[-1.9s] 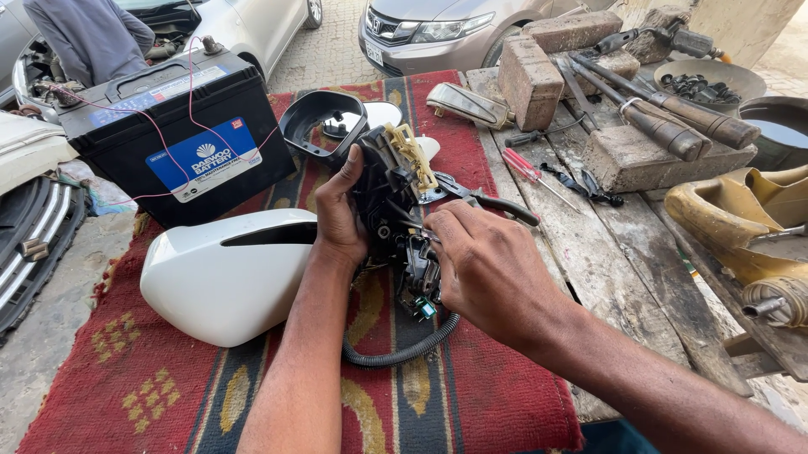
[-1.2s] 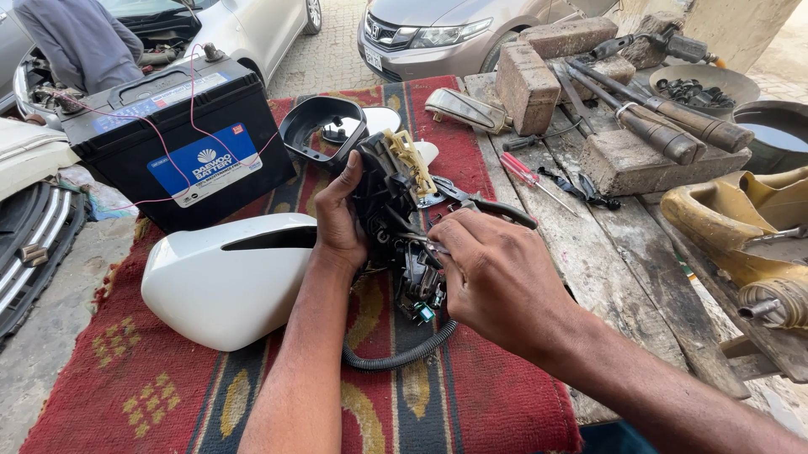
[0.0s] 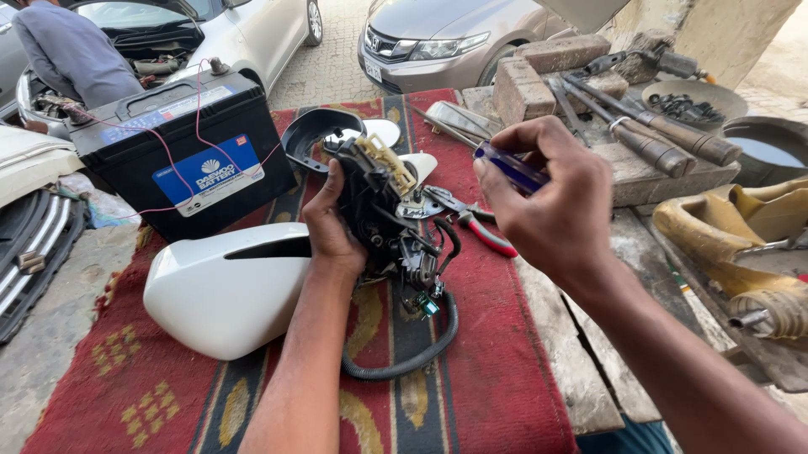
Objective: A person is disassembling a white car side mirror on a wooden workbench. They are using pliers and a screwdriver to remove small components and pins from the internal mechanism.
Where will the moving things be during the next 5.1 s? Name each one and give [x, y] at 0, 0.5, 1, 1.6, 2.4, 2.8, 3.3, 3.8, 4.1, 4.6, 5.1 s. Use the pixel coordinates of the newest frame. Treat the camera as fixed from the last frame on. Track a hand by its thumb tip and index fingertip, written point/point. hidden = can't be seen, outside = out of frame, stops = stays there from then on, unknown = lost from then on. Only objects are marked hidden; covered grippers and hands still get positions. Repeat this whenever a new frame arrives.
black side mirror mechanism with cable: [381, 212] [377, 214] [378, 211] [389, 213] [388, 210] [389, 209] [401, 214] stops
purple-handled screwdriver: [486, 151] [476, 198] [500, 204] stops
left hand: [337, 162]/[366, 157] [333, 158]/[362, 155] [339, 162]/[367, 155] [348, 162]/[375, 158] [346, 153]/[373, 155] [354, 153]/[377, 156] [367, 153]/[388, 162] [371, 152]/[392, 159] [376, 156]/[396, 159] [371, 156]/[396, 163] [378, 154]/[400, 163]
right hand: [477, 166]/[496, 151] [473, 208]/[478, 197] [434, 258]/[425, 241] [452, 262]/[446, 236] [461, 255]/[443, 247] [425, 278]/[428, 250] [457, 258]/[437, 248] [430, 283]/[430, 284] [417, 266]/[422, 246] [418, 238]/[430, 232] [419, 245]/[417, 192]

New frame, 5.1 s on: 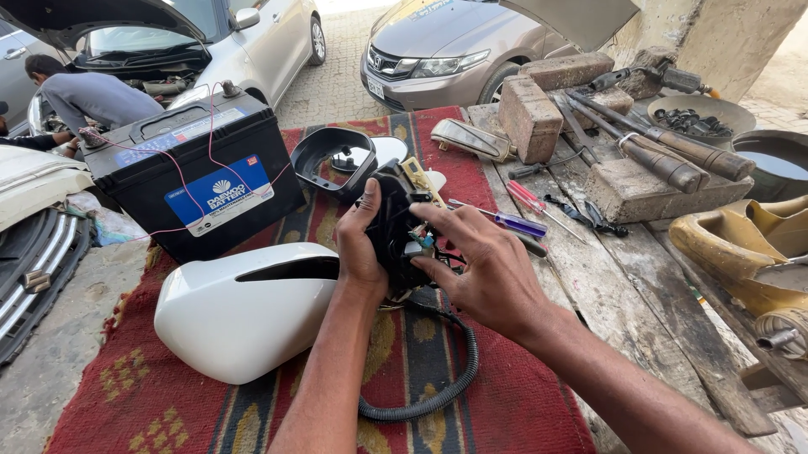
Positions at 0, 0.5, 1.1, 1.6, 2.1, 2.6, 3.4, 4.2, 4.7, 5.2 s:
left hand: [377, 172]/[399, 180] [368, 174]/[395, 179] [371, 178]/[394, 180] [372, 180]/[394, 186] [375, 182]/[391, 193] [365, 169]/[386, 180] [359, 170]/[392, 174] [354, 171]/[390, 176] [364, 171]/[397, 175] [368, 170]/[400, 178]
right hand: [418, 259]/[415, 208] [446, 246]/[444, 235] [430, 262]/[427, 242] [412, 262]/[411, 241] [410, 262]/[412, 239] [435, 279]/[418, 251] [424, 280]/[407, 258] [417, 275]/[403, 267] [425, 268]/[400, 227] [424, 270]/[407, 238]

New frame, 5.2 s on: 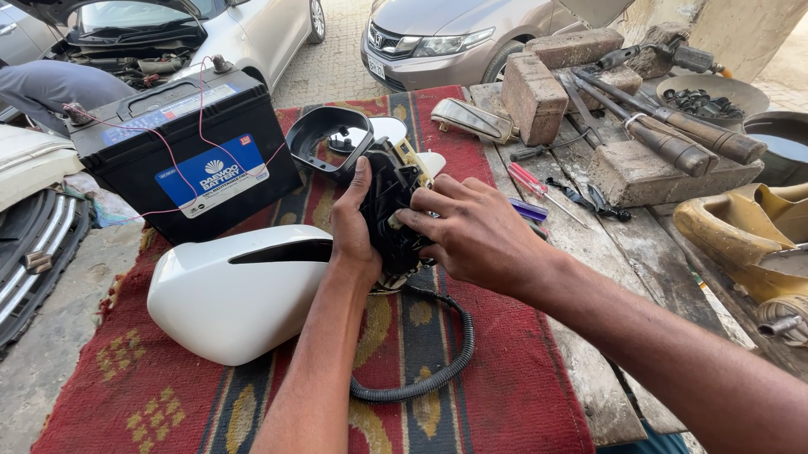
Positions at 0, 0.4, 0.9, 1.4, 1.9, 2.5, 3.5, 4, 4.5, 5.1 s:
left hand: [367, 150]/[401, 159] [363, 147]/[401, 158] [373, 149]/[396, 168] [364, 143]/[398, 159] [417, 207]/[382, 170] [417, 226]/[382, 175] [407, 234]/[362, 158] [417, 241]/[363, 163] [417, 242]/[385, 198] [415, 243]/[391, 201]
right hand: [424, 255]/[407, 222] [417, 254]/[406, 225] [426, 256]/[420, 234] [436, 261]/[423, 220] [415, 258]/[425, 214] [425, 250]/[419, 211] [424, 255]/[429, 212] [423, 248]/[415, 215] [411, 251]/[405, 218] [459, 258]/[425, 214]

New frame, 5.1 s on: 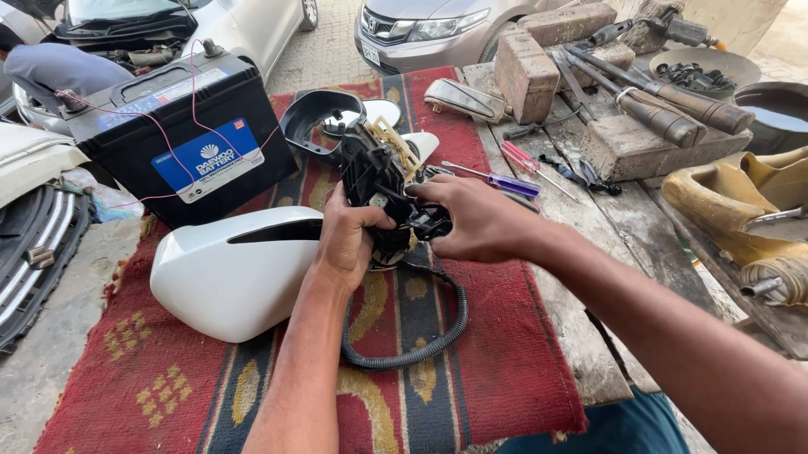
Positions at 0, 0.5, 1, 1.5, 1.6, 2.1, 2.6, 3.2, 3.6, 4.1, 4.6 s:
black side mirror mechanism with cable: [380, 189] [390, 195] [396, 201] [392, 208] [391, 207] [384, 202] [391, 202] [384, 199] [380, 209] stops
red-handled screwdriver: [538, 172] [538, 172] [538, 172] [538, 172] [538, 172] [538, 172] [527, 155] [451, 136] [387, 189] [358, 209] [351, 209]
left hand: [400, 227]/[375, 185] [407, 236]/[378, 172] [368, 169]/[389, 154] [357, 169]/[385, 164] [356, 170]/[384, 165] [349, 165]/[385, 170] [353, 160]/[393, 167] [348, 161]/[394, 173] [346, 163]/[377, 145] [353, 172]/[361, 156] [355, 172]/[365, 158]
right hand: [442, 240]/[409, 197] [406, 290]/[423, 246] [420, 251]/[425, 242] [474, 192]/[477, 189] [482, 206]/[483, 197] [500, 185]/[492, 181] [511, 176]/[515, 162] [440, 158]/[459, 55] [403, 196]/[359, 142] [408, 224]/[350, 181] [425, 225]/[360, 183]

